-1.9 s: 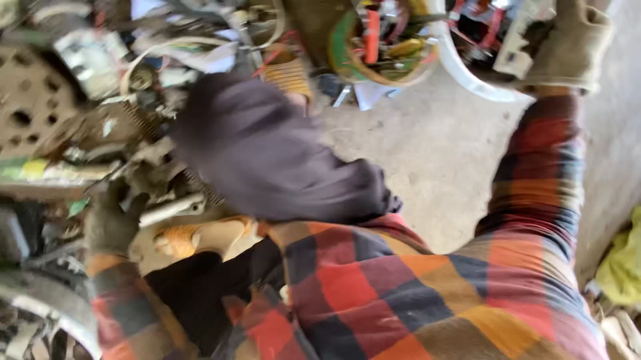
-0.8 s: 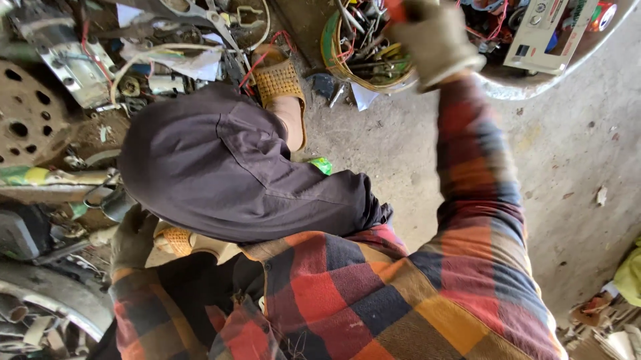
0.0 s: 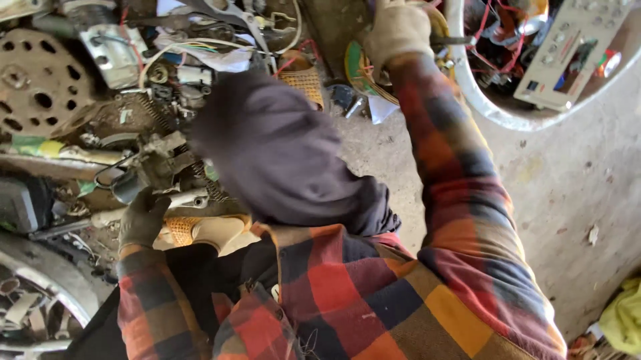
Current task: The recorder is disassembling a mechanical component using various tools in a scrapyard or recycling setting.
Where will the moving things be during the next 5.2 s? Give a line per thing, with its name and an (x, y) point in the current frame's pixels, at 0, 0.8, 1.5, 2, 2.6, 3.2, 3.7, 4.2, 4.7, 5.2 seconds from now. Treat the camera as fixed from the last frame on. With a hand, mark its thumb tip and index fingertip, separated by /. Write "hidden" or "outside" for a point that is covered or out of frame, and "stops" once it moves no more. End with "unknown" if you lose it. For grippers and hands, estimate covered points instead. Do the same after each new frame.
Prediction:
metal pump assembly with black cylinder: (150, 170) (161, 186) (202, 156) (207, 172) (184, 154) (117, 167) (152, 202) (176, 180) (183, 179) (129, 261)
L-shaped steel socket wrench: (449, 19) (459, 16) (269, 102) (252, 158) (226, 71) (173, 191) (142, 275) (150, 306) (161, 271) (150, 312)
orange-red handled tool: (407, 58) (406, 95) hidden hidden hidden hidden hidden hidden hidden hidden
left hand: (165, 197)/(150, 186) (165, 201)/(154, 195) (168, 173)/(162, 176) (182, 175)/(189, 203) (156, 180)/(164, 168) (131, 194)/(134, 155) (171, 213)/(168, 180) (187, 232)/(179, 200) (173, 232)/(159, 197) (88, 294)/(51, 240)
right hand: (368, 19)/outside outside (269, 86)/(268, 97) (259, 134)/(255, 137) (263, 42)/(254, 59) (241, 223)/(247, 207) (218, 319)/(221, 290) (204, 309)/(183, 331) (225, 280)/(207, 284) (191, 335)/(190, 317)

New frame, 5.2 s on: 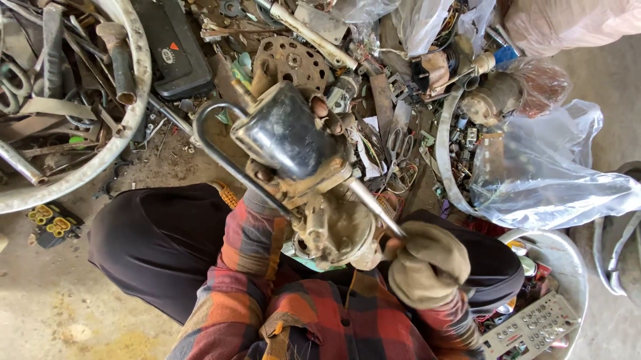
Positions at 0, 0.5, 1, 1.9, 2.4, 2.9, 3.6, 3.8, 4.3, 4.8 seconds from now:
metal pump assembly with black cylinder: (311, 170) (320, 171) (304, 167) (354, 179) (339, 122) (308, 142) (313, 175) (328, 187) (336, 181) (329, 174)
L-shaped steel socket wrench: (383, 215) (401, 208) (431, 199) (467, 185) (524, 213) (438, 201) (427, 146) (390, 142) (400, 165) (396, 164)
left hand: (270, 155)/(299, 117) (288, 142)/(319, 101) (290, 171)/(315, 104) (358, 225)/(329, 127) (353, 150)/(287, 73) (283, 100)/(305, 85) (281, 137)/(306, 125) (284, 145)/(319, 129) (303, 124)/(337, 122) (302, 153)/(314, 136)
right hand: (403, 248)/(411, 240) (420, 220)/(407, 218) (477, 250)/(477, 230) (524, 198)/(514, 182) (587, 249)/(579, 258) (486, 234)/(477, 220) (420, 189)/(434, 170) (387, 194)/(401, 174) (380, 200)/(396, 170) (393, 180)/(401, 162)

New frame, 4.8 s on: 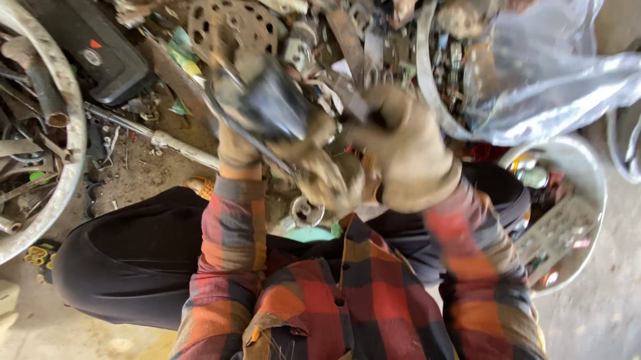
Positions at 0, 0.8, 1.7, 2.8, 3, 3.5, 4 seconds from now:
metal pump assembly with black cylinder: (290, 130) (187, 108) (304, 123) (287, 149) (288, 151) (296, 165) (301, 172)
L-shaped steel socket wrench: (353, 102) (533, 172) hidden hidden hidden hidden hidden
metal-handled hammer: hidden hidden hidden (344, 155) (342, 150) (321, 158) (336, 162)
left hand: (251, 114)/(260, 89) (326, 58)/(353, 53) (277, 125)/(273, 114) (276, 167)/(254, 144) (282, 173)/(261, 145) (283, 178)/(275, 152) (279, 186)/(277, 162)
right hand: (354, 122)/(357, 98) (513, 186)/(510, 183) (342, 168)/(321, 148) (344, 175)/(346, 174) (349, 177)/(352, 172) (332, 189)/(332, 183) (328, 185)/(335, 186)

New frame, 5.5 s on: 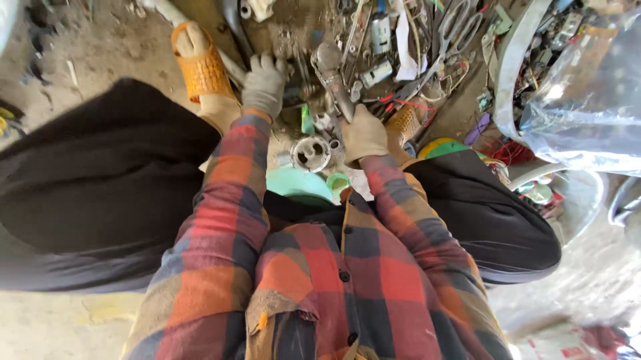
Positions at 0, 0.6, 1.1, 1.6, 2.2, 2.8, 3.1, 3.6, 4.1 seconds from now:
metal pump assembly with black cylinder: (302, 80) (298, 83) (297, 84) (297, 87) (301, 79) (303, 73) (303, 77) (306, 74) (318, 53)
metal-handled hammer: (335, 80) (326, 67) (328, 69) (330, 77) (347, 48) (355, 45) (352, 60) (403, 50) (396, 41)
left hand: (275, 74)/(276, 52) (272, 93)/(278, 61) (273, 85)/(274, 61) (270, 95)/(273, 62) (271, 87)/(273, 59) (268, 83)/(273, 50) (271, 85)/(275, 55) (295, 95)/(291, 42) (296, 91)/(316, 67)
right hand: (344, 121)/(355, 116) (348, 106)/(357, 101) (346, 105)/(359, 100) (355, 117)/(363, 103) (355, 114)/(367, 99) (355, 100)/(366, 94) (370, 107)/(381, 98) (382, 114)/(384, 100) (372, 97)/(378, 97)

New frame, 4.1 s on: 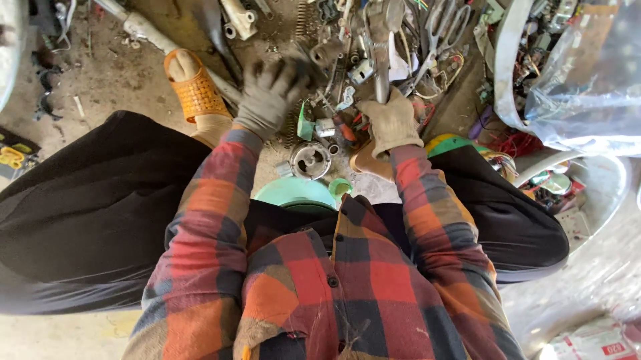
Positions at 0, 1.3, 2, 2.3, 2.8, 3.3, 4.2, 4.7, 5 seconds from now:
metal pump assembly with black cylinder: (306, 62) (290, 81) (278, 87) (264, 77) (264, 70) (267, 74) (288, 72) (292, 65) (292, 78)
metal-handled hammer: (381, 45) (364, 68) (338, 80) (326, 93) (310, 105) (314, 113) (335, 81) (342, 94) (332, 120)
left hand: (288, 101)/(305, 76) (271, 123)/(277, 66) (254, 73)/(241, 70) (226, 52)/(207, 47) (228, 44)/(213, 42) (232, 50)/(208, 42) (278, 104)/(265, 56) (276, 90)/(270, 58) (275, 96)/(268, 60)
right hand: (360, 102)/(367, 101) (350, 115)/(357, 120) (343, 145)/(342, 132) (335, 151)/(338, 140) (322, 146)/(335, 134) (330, 146)/(337, 135) (339, 144)/(341, 131) (334, 138)/(349, 134) (343, 146)/(354, 143)

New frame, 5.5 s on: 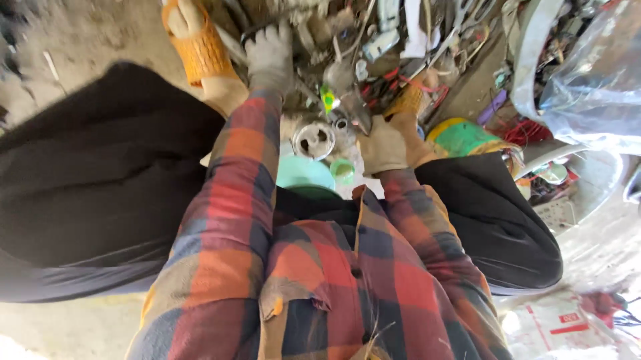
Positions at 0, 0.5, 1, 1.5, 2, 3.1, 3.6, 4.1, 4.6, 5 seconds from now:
metal pump assembly with black cylinder: (306, 38) (308, 33) (317, 25) (319, 28) (317, 32) (313, 32) (313, 34) (310, 27) (316, 25) (315, 15)
metal-handled hammer: (346, 92) (339, 95) (360, 82) (370, 78) (370, 80) (346, 44) (359, 43) (373, 34) (407, 57) (487, 44)
left hand: (285, 67)/(283, 17) (289, 61)/(285, 12) (290, 43)/(291, 8) (296, 52)/(290, 15) (286, 57)/(287, 21) (287, 43)/(286, 23) (288, 47)/(286, 30) (283, 44)/(283, 23) (286, 54)/(287, 27) (298, 68)/(284, 8)
right hand: (359, 132)/(374, 124) (361, 138)/(372, 129) (366, 127)/(380, 121) (368, 123)/(381, 119) (364, 131)/(376, 124) (348, 100)/(363, 98) (361, 110)/(369, 93) (362, 120)/(363, 97) (399, 114)/(404, 98) (473, 77)/(495, 80)

